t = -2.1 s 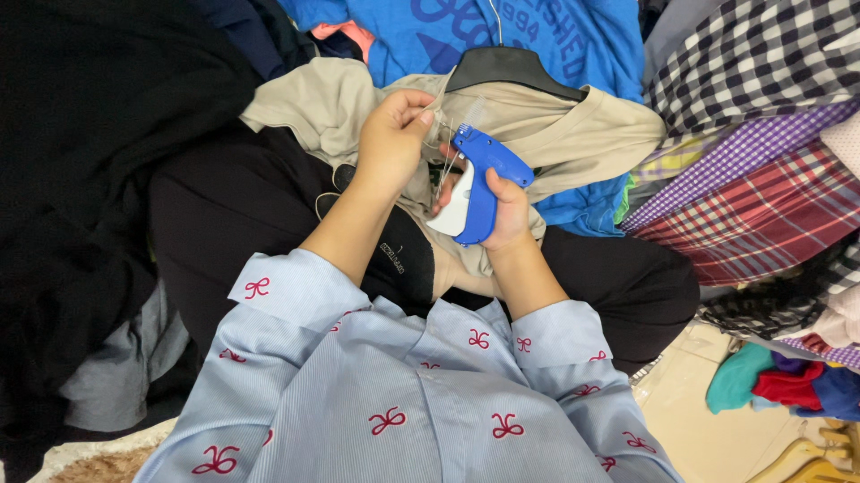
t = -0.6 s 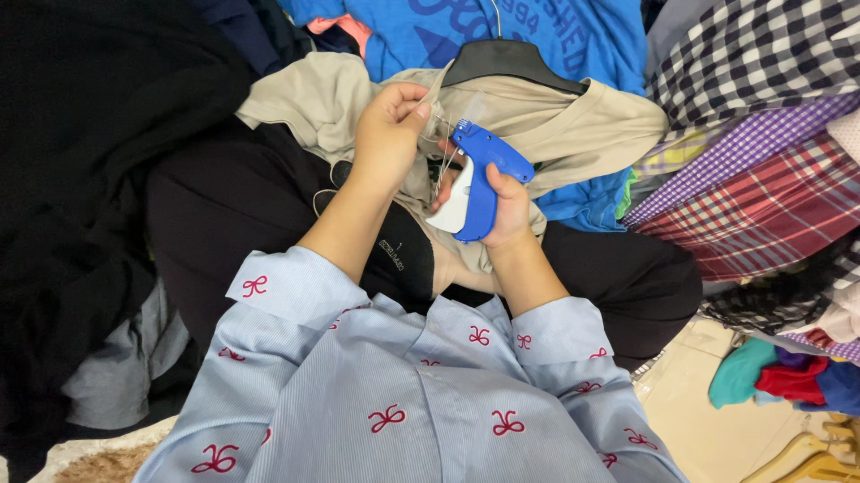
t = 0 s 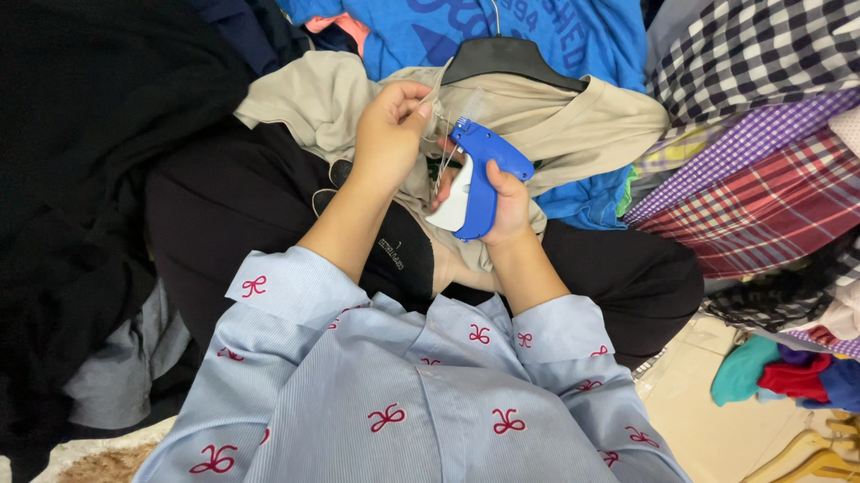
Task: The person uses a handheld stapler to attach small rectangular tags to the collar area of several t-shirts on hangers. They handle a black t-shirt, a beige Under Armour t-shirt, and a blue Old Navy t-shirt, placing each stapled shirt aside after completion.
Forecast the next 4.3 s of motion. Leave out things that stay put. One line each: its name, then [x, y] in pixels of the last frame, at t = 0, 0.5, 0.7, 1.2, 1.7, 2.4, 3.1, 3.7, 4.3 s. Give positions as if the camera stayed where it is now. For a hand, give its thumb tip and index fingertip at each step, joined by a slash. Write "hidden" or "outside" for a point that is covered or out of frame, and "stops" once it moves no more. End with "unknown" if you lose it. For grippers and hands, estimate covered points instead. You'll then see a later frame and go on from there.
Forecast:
small black and white striped tag: [437, 145] [437, 145] [437, 145] [436, 143] [437, 143] [439, 146] [432, 156] [443, 155] [445, 160]
left hand: [428, 116]/[432, 101] [427, 112]/[430, 100] [426, 112]/[430, 99] [430, 114]/[433, 102] [437, 118]/[430, 95] [439, 129]/[418, 119] [445, 126]/[426, 109] [453, 138]/[436, 117] [455, 149]/[441, 129]
right hand: [493, 172]/[440, 150] [495, 170]/[441, 149] [495, 171]/[441, 149] [497, 171]/[443, 149] [498, 172]/[444, 148] [497, 173]/[444, 151] [496, 170]/[452, 151] [503, 177]/[462, 185] [499, 186]/[460, 189]

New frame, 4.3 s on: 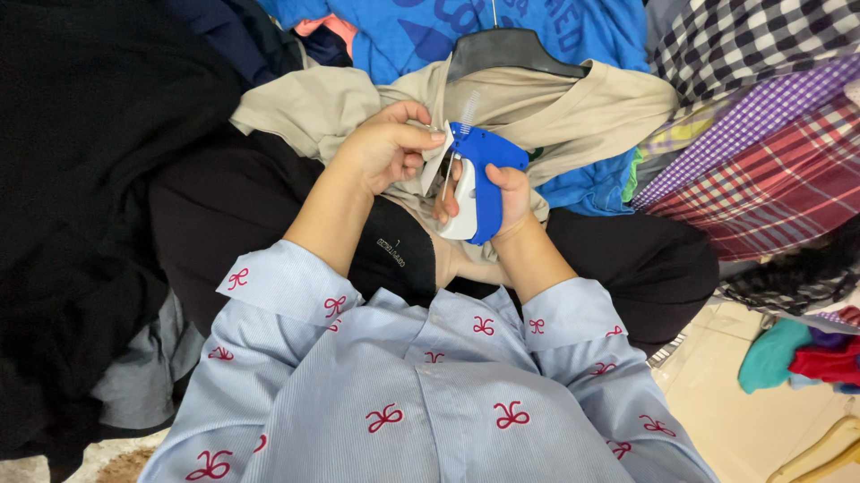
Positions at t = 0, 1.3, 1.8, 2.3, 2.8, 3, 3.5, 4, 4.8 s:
blue and white tagging gun: [484, 177] [476, 160] [476, 165] [478, 163] [485, 163] [521, 186] [627, 299] [643, 305] [659, 307]
beige Under Armour t-shirt on hanger: [517, 121] [519, 129] [510, 138] [503, 130] [475, 123] [464, 161] [470, 164] [475, 166] [459, 122]
small black and white striped tag: [437, 157] [439, 158] [435, 147] [431, 136] [427, 127] [430, 122] [438, 108] [447, 92] outside
left hand: [446, 145]/[431, 126] [456, 148]/[432, 104] [425, 139]/[439, 125] [437, 125]/[427, 127] [406, 94]/[405, 107] [411, 131]/[425, 103] [415, 124]/[404, 118] [424, 104]/[405, 67] outside
right hand: [492, 179]/[454, 185] [492, 173]/[454, 178] [494, 175]/[462, 185] [494, 175]/[461, 185] [497, 180]/[471, 182] [522, 218]/[504, 206] [661, 332]/[695, 326] [715, 341]/[765, 354] [579, 80]/[612, 64]

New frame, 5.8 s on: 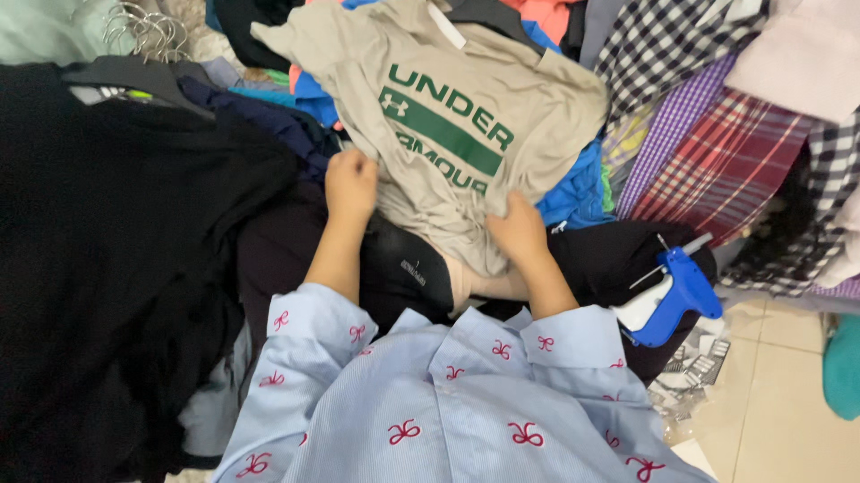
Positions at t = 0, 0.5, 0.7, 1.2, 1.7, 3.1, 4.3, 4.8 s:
beige Under Armour t-shirt on hanger: [441, 134] [442, 134] [443, 129] [438, 129] [437, 128] [443, 145] [450, 141] [319, 138]
small black and white striped tag: [446, 26] [449, 35] [444, 34] [442, 27] [439, 26] [444, 4] hidden hidden
left hand: [372, 168]/[369, 175] [344, 166]/[338, 164] [350, 167]/[348, 171] [357, 177]/[345, 166] [344, 169]/[347, 172] [382, 163]/[368, 152] [429, 312]/[437, 281] [230, 341]/[253, 300]
right hand: [492, 223]/[505, 218] [456, 267]/[459, 255] [546, 228]/[544, 194] [437, 298]/[462, 247] [485, 243]/[490, 223] [533, 87]/[547, 74] [586, 56]/[598, 71] outside/[469, 4]

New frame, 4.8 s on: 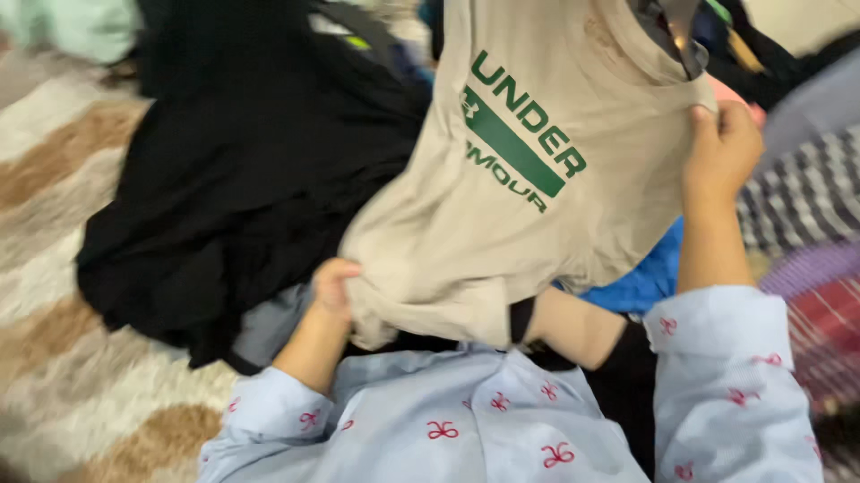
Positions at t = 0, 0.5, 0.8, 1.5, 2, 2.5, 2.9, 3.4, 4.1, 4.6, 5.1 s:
beige Under Armour t-shirt on hanger: [511, 161] [316, 137] [338, 156] [312, 155] [308, 149] [318, 153] [310, 156] stops
blue Old Navy t-shirt on hanger: [645, 275] [645, 275] [645, 275] [645, 275] [645, 275] [645, 275] [645, 275] [645, 275] [642, 199] [643, 211] [644, 230]
left hand: [356, 278]/[384, 256] [118, 229]/[116, 256] [384, 258]/[378, 226] [333, 214]/[329, 198] [360, 233]/[367, 215] [372, 219]/[374, 216] [370, 223]/[369, 213] [547, 208]/[540, 195] [537, 219]/[543, 220] [574, 235]/[547, 194] [568, 256]/[540, 252]
right hand: [701, 120]/[705, 128] [478, 50]/[485, 52] [463, 107]/[466, 96] [464, 166]/[479, 176] [392, 198]/[401, 191] [422, 164]/[424, 160] [464, 171]/[459, 157] [570, 287]/[604, 248] [624, 281]/[625, 261] [574, 295]/[609, 261] [585, 325]/[587, 302]

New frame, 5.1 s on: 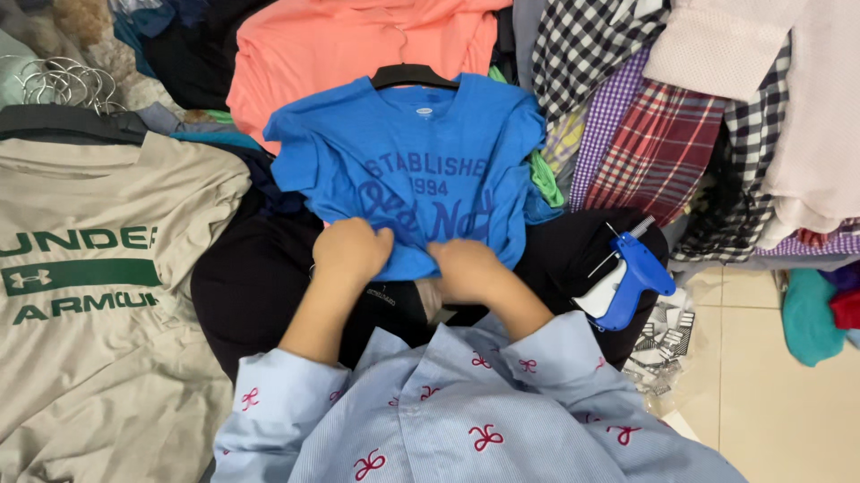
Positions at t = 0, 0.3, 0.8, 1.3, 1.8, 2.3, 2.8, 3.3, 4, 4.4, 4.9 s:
blue and white tagging gun: [632, 278] [632, 278] [632, 278] [632, 278] [632, 278] [632, 278] [632, 278] [632, 278] [632, 278] [625, 275] [482, 244]
blue Old Navy t-shirt on hanger: [419, 177] [420, 183] [435, 179] [443, 182] [452, 183] [431, 183] [442, 180] [438, 186] [420, 188] stops
small black and white striped tag: hidden hidden hidden hidden hidden hidden [685, 341] [559, 280] [437, 230] stops
left hand: [384, 239]/[365, 247] [407, 242]/[406, 227] [424, 237]/[416, 233] [450, 238]/[448, 226] [451, 238]/[450, 229] [433, 236]/[432, 231] [444, 234]/[445, 228] stops
right hand: [438, 289]/[432, 264] [434, 300]/[431, 270] [676, 327]/[669, 329] [670, 350]/[690, 354] [647, 351]/[660, 352] [614, 307]/[621, 312] [681, 343]/[686, 344] [586, 277]/[596, 256] [572, 305]/[584, 308] [599, 298]/[629, 312] [466, 258]/[479, 251]

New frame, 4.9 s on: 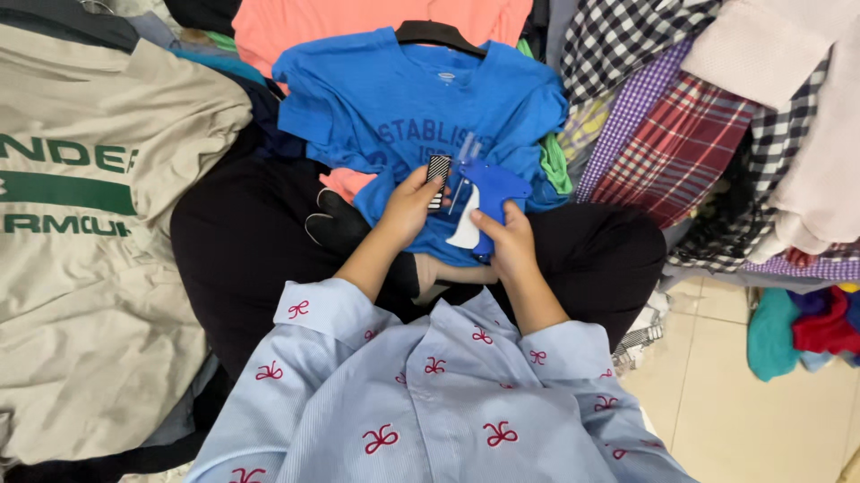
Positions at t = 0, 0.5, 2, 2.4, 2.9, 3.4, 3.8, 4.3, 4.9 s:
blue and white tagging gun: [488, 201] [485, 201] [491, 147] [490, 154] [486, 156] [490, 154] [481, 161] [480, 159] [483, 154]
blue Old Navy t-shirt on hanger: [430, 131] [430, 131] [431, 125] [426, 125] [424, 143] stops
small black and white striped tag: [438, 181] [443, 180] [455, 135] [454, 139] [450, 144] [450, 142] [441, 152] [441, 150] [444, 141]
left hand: [440, 186]/[446, 179] [449, 188]/[456, 179] [418, 89]/[406, 97] [390, 94]/[372, 92] [386, 131]/[353, 114] [397, 126]/[405, 132] [402, 138]/[397, 121] [404, 130]/[407, 126] [416, 142]/[404, 135]
right hand: [469, 215]/[484, 210] [465, 212]/[480, 207] [485, 141]/[462, 158] [484, 150]/[464, 160] [486, 156]/[458, 169] [491, 152]/[461, 166] [482, 165]/[455, 181] [479, 160]/[453, 178] [476, 152]/[460, 159]

